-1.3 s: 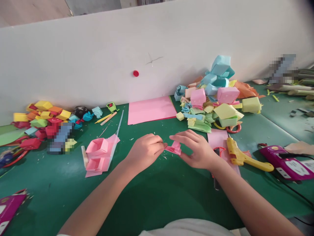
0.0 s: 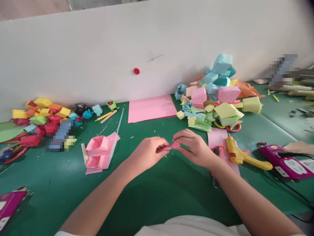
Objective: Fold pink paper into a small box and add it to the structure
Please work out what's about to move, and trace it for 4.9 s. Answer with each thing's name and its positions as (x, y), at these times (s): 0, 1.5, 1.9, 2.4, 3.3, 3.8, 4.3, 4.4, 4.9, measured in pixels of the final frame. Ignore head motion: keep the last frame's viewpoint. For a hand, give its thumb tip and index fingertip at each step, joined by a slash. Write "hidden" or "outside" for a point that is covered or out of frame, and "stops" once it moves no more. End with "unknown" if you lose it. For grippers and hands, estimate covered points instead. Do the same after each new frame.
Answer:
small folded pink paper: (172, 146) (171, 144) (169, 152) (169, 151) (170, 143) (168, 145) (169, 142) stops
left hand: (168, 150)/(167, 152) (170, 143)/(172, 145) (171, 143)/(172, 142) (173, 146)/(173, 142) (171, 144)/(173, 142) (168, 145)/(168, 147) (171, 143)/(166, 141) (170, 142)/(167, 141) (168, 143)/(174, 139)

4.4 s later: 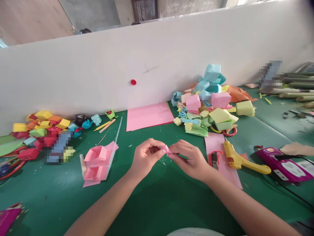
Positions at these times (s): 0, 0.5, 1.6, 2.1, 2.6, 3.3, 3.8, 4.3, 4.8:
left hand: (167, 150)/(164, 149) (165, 151)/(171, 146) (165, 155)/(173, 149) (165, 154)/(170, 153) (164, 152)/(169, 151) (166, 155)/(172, 147) (165, 154)/(170, 148) (168, 155)/(169, 153) (170, 157)/(170, 152)
right hand: (171, 155)/(169, 157) (169, 153)/(167, 155) (167, 153)/(177, 163) (168, 153)/(171, 160) (170, 154)/(169, 159) (172, 149)/(166, 152) (170, 156)/(170, 163) (167, 155)/(168, 160) (169, 155)/(168, 156)

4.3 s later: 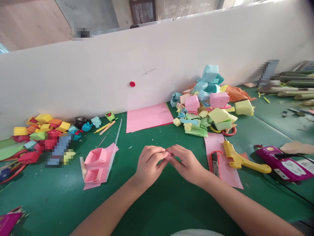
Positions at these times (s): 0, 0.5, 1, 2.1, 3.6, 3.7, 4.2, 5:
small folded pink paper: (168, 154) (168, 154) (165, 151) (161, 147) (169, 151) (169, 151) (166, 142) (167, 143)
left hand: (167, 156)/(169, 154) (169, 158)/(169, 153) (168, 150)/(164, 149) (164, 149)/(157, 144) (163, 160)/(169, 153) (165, 159)/(169, 153) (162, 155)/(171, 150) (162, 156)/(170, 153)
right hand: (167, 156)/(168, 161) (169, 156)/(168, 157) (167, 154)/(162, 146) (169, 156)/(160, 140) (167, 153)/(174, 147) (168, 153)/(175, 153) (169, 154)/(168, 153) (169, 153)/(167, 154)

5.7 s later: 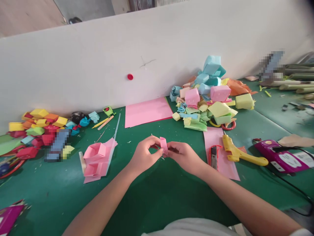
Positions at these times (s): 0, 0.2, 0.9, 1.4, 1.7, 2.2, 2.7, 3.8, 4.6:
small folded pink paper: (164, 146) (164, 146) (167, 157) (166, 154) (162, 149) (162, 150) (162, 149) (163, 147) (164, 146)
left hand: (162, 148)/(165, 149) (165, 149)/(166, 150) (165, 154)/(169, 157) (164, 156)/(167, 154) (162, 151)/(165, 150) (163, 152)/(166, 155) (166, 150)/(167, 151) (164, 151)/(165, 152) (166, 149)/(164, 149)
right hand: (165, 151)/(163, 154) (167, 152)/(166, 156) (168, 157)/(166, 159) (165, 155)/(160, 154) (165, 151)/(165, 157) (167, 157)/(167, 155) (170, 154)/(167, 151) (172, 150)/(166, 150) (168, 149)/(163, 131)

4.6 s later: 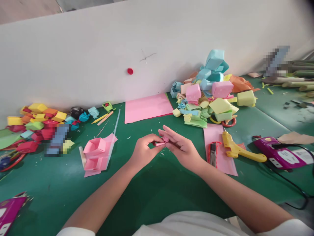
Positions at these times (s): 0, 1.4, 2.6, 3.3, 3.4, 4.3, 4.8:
left hand: (165, 144)/(164, 145) (165, 143)/(165, 145) (165, 141)/(164, 140) (165, 141)/(164, 140) (166, 141)/(163, 140) (162, 142)/(164, 140) (163, 142)/(165, 136)
right hand: (167, 144)/(163, 127) (169, 144)/(165, 129) (167, 140)/(167, 127) (168, 140)/(167, 129) (167, 141)/(167, 128) (166, 142)/(165, 128) (169, 140)/(163, 136)

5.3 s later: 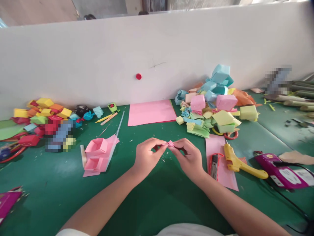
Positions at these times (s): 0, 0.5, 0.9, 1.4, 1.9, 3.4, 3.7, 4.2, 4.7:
small folded pink paper: (169, 144) (170, 145) (168, 141) (163, 142) (166, 147) (167, 157) (167, 153) (167, 152) (163, 154)
left hand: (167, 145)/(167, 146) (168, 148)/(170, 147) (166, 149)/(168, 139) (165, 143)/(164, 139) (167, 145)/(164, 142) (170, 156)/(166, 153) (169, 158)/(168, 152) (169, 156)/(168, 152) (165, 156)/(165, 152)
right hand: (171, 147)/(171, 148) (171, 148)/(172, 151) (173, 147)/(169, 145) (169, 150)/(163, 148) (168, 149)/(165, 143) (167, 159)/(168, 159) (168, 155)/(168, 155) (170, 157)/(167, 150) (198, 156)/(193, 144)

